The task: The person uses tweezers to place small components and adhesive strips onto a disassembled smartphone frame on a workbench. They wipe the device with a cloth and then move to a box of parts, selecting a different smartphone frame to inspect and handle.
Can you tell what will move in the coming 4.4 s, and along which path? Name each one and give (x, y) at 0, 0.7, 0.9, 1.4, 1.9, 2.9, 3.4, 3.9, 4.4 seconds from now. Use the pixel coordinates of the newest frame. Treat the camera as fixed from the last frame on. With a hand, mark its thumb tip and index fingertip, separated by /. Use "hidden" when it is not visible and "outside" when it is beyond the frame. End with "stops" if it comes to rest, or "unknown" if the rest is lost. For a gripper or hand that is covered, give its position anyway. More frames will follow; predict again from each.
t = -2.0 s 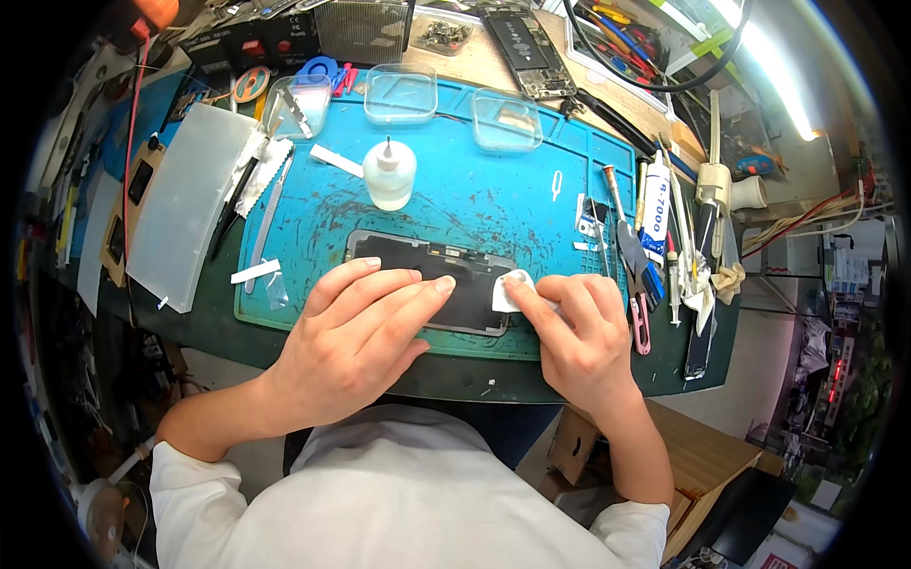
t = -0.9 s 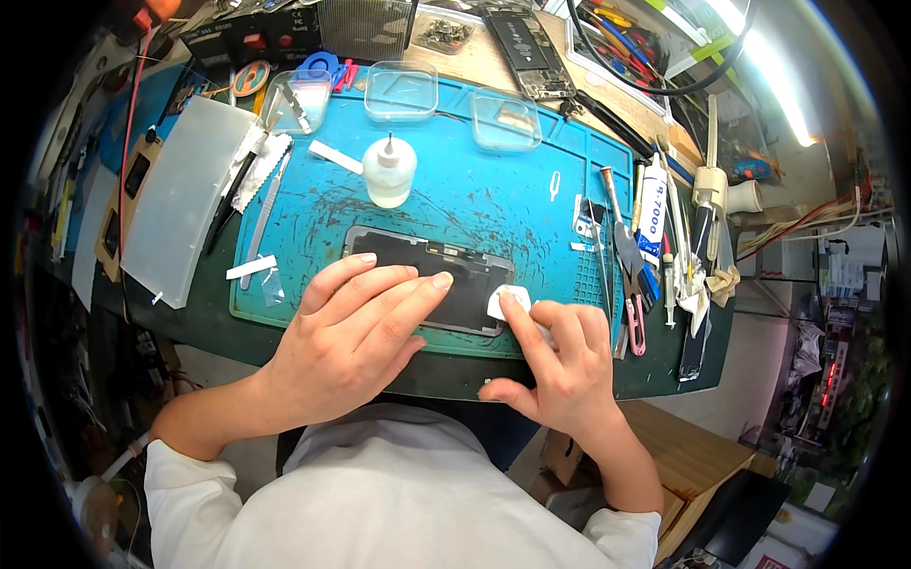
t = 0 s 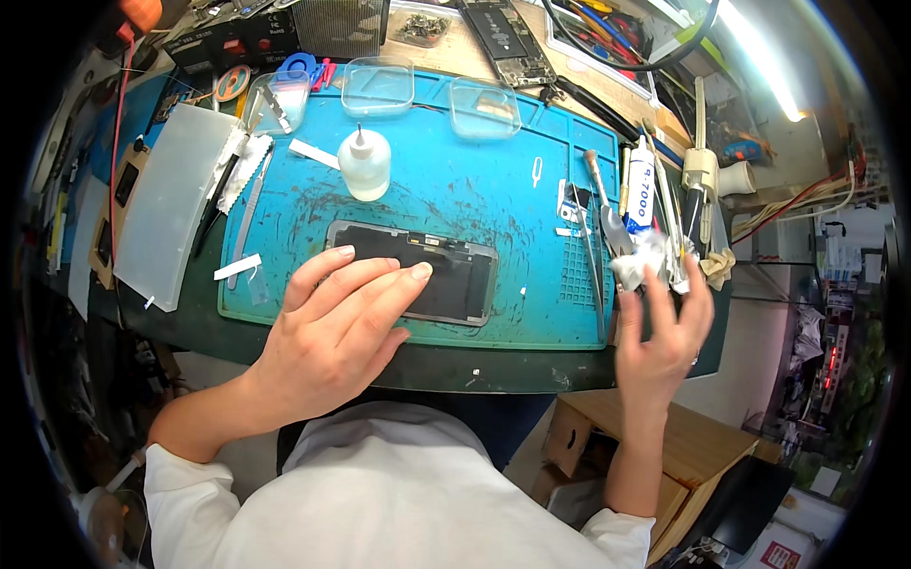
metal tweezers: (587, 239) (663, 339) (656, 353) (543, 370) (535, 367) stops
left hand: (387, 329)/(422, 274) (402, 338)/(434, 298) (433, 348)/(461, 305) (457, 374)/(460, 311) (459, 393)/(477, 330) (459, 404)/(482, 344) stops
right hand: (620, 302)/(644, 273) (666, 335)/(663, 285) (651, 390)/(635, 336) (513, 380)/(530, 345) (511, 378)/(515, 356) stops

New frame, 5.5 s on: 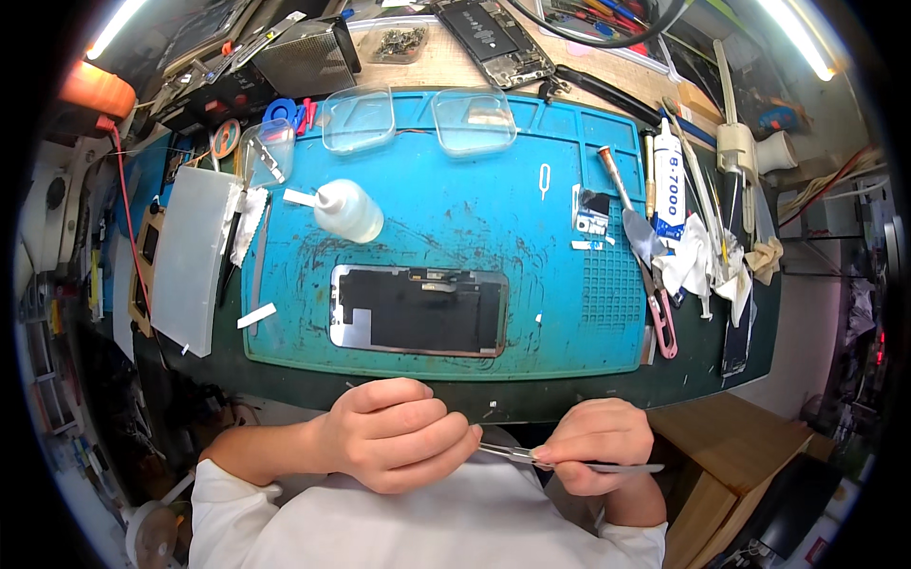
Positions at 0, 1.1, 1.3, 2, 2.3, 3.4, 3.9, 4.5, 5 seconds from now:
metal tweezers: (558, 461) (549, 419) (549, 418) (550, 417) (550, 418) (550, 410) (550, 410) (549, 406) (567, 451)
left hand: (457, 433)/(470, 428) (501, 429)/(500, 366) stops
right hand: (550, 460)/(535, 450) (534, 408)/(533, 390) (533, 407)/(533, 390) (535, 407)/(531, 390) (534, 407)/(532, 389) (536, 398)/(536, 380) (536, 398)/(535, 380) (534, 395)/(536, 375) (550, 448)/(544, 433)

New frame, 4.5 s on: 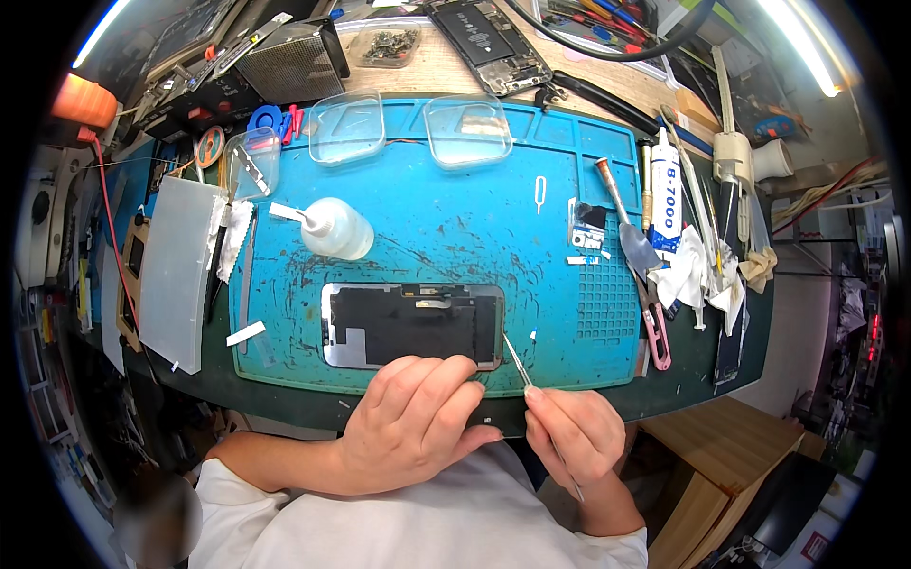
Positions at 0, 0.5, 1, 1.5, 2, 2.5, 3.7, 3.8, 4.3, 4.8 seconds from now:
metal tweezers: (544, 418) (562, 462) (621, 455) (623, 274) (623, 274) (623, 274) (623, 274) (623, 274) hidden hidden
phone screen assembly with dark backing: (411, 326) (411, 326) (411, 326) (411, 326) (411, 326) (412, 327) (396, 451) (398, 456) (486, 417) (480, 304)
left hand: (495, 430)/(474, 385) (473, 441)/(479, 423) (446, 492)/(433, 494) (401, 450)/(411, 443) (381, 375)/(379, 350) (378, 380)/(378, 361) (381, 462)/(391, 439) (384, 464)/(395, 445) (384, 446)/(401, 444) (398, 417)/(374, 379)
right hand: (529, 407)/(532, 389) (545, 459)/(539, 446) (596, 466)/(606, 433) (566, 356)/(564, 318) (486, 411)/(511, 348) (487, 369)/(513, 296) (457, 503)/(445, 456) (468, 506)/(453, 456) (514, 414)/(530, 370) (570, 346)/(568, 318)

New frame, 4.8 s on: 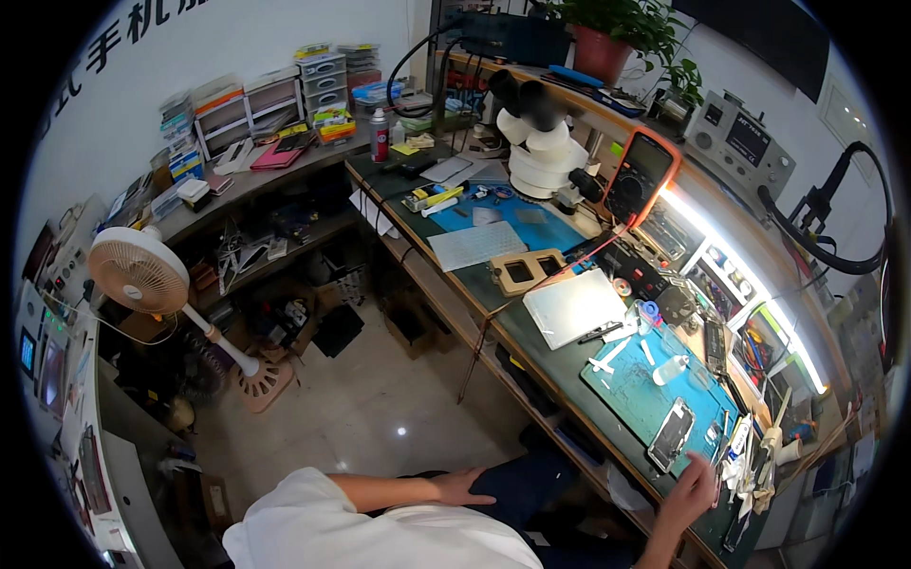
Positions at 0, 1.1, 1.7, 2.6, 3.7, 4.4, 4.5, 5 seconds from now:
open cardboard box of phone screens: hidden (198, 504) (198, 504) (238, 476) (266, 450) stops
left hand: (492, 499)/(483, 468) (348, 500)/(341, 500) (270, 536)/(260, 537) (270, 485)/(271, 485) (317, 486)/(300, 473) (307, 485)/(302, 476) stops
right hand: (694, 461)/(692, 456) (494, 483)/(494, 477) (460, 426)/(456, 419) (393, 440)/(388, 435) (315, 472)/(309, 465) (306, 468)/(296, 453) (304, 465)/(292, 448) (307, 463)/(302, 458)

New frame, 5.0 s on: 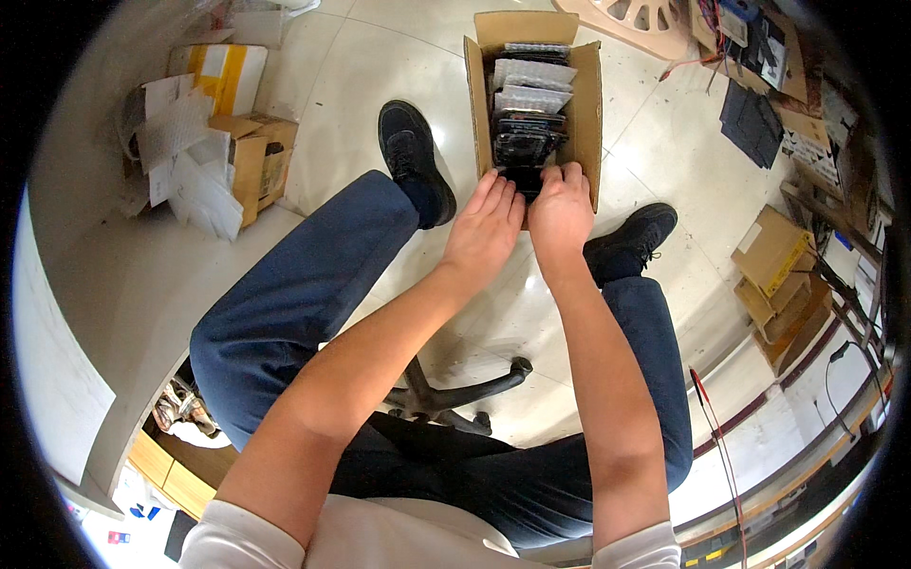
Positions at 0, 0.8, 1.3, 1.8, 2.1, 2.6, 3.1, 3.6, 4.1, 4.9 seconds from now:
phone screen with gray backing and silver rim: hidden hidden hidden (539, 139) (568, 118) (566, 116) (528, 160) hidden hidden hidden
black phone screen with silver-edged back: hidden hidden hidden hidden hidden hidden hidden hidden (525, 158) (560, 123)
right hand: (546, 188)/(551, 170) (537, 180)/(553, 136) (550, 161)/(558, 140) (585, 136)/(582, 126) (625, 136)/(615, 127) (620, 151)/(611, 146) (544, 177)/(536, 166) (551, 152)/(551, 133) (546, 172)/(548, 150) (613, 139)/(607, 136)

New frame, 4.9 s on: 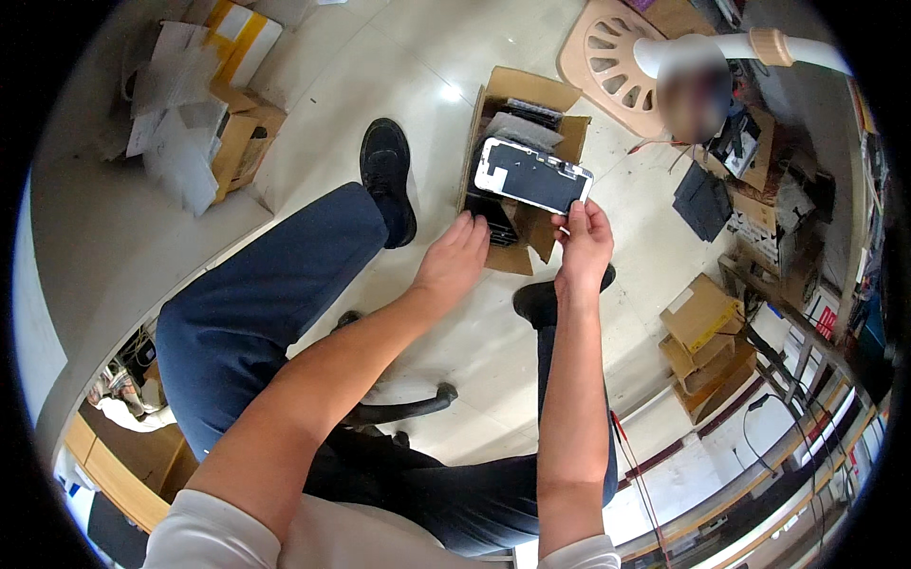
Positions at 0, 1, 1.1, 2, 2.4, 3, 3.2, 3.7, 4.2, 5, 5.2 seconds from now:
black phone screen with silver-edged back: (534, 178) (550, 173) (553, 174) (448, 526) outside outside outside outside outside stops
left hand: (472, 254)/(481, 227) (472, 251)/(481, 222) (469, 251)/(482, 222) (411, 546)/(444, 527) outside (264, 468)/(237, 447) outside outside outside outside outside
right hand: (577, 201)/(571, 197) (583, 218)/(581, 212) (587, 220)/(585, 214) (476, 541)/(494, 535) outside outside outside outside outside outside outside

